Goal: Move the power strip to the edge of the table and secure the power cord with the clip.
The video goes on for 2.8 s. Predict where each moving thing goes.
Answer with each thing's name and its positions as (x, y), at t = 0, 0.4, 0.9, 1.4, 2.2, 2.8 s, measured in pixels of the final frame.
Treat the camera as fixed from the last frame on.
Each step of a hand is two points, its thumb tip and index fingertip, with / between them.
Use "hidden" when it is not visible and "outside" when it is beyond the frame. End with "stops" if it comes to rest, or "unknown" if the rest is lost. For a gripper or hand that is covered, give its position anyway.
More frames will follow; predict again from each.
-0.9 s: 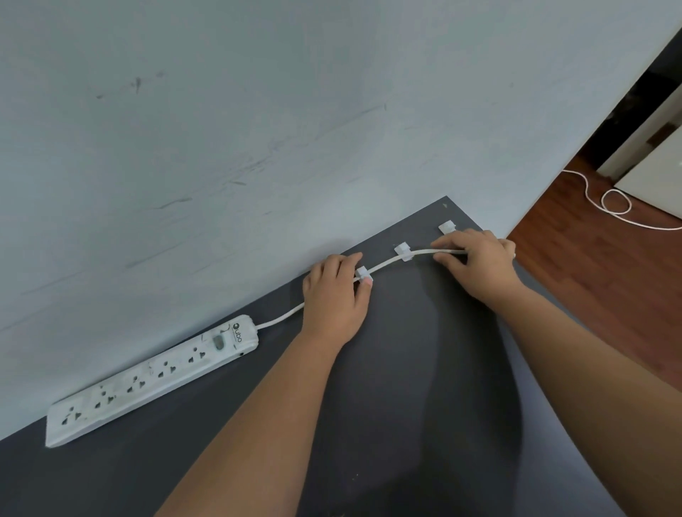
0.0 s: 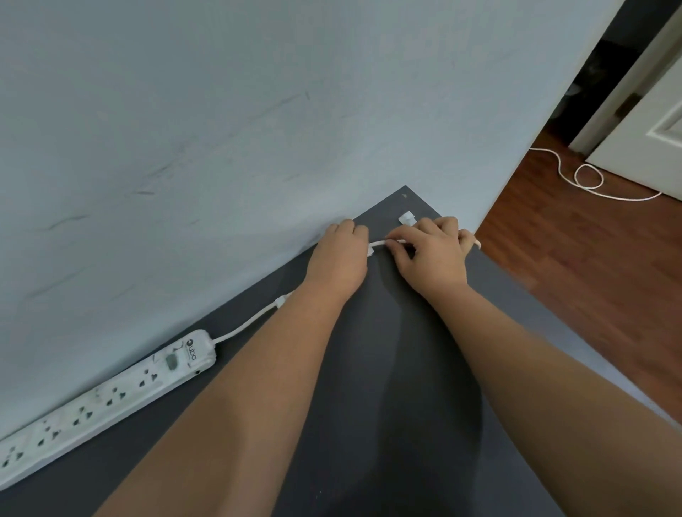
white power cord: (378, 243) (397, 234) (426, 220) (428, 219) (424, 215) (425, 210)
left hand: (354, 246)/(360, 235) (361, 242)/(363, 237) (406, 216)/(402, 218) (413, 214)/(412, 220) (404, 213)/(397, 220) (402, 211)/(397, 214)
right hand: (392, 238)/(390, 241) (428, 232)/(431, 213) (444, 215)/(438, 215) (447, 214)/(441, 214) (444, 211)/(438, 209) (450, 204)/(444, 205)

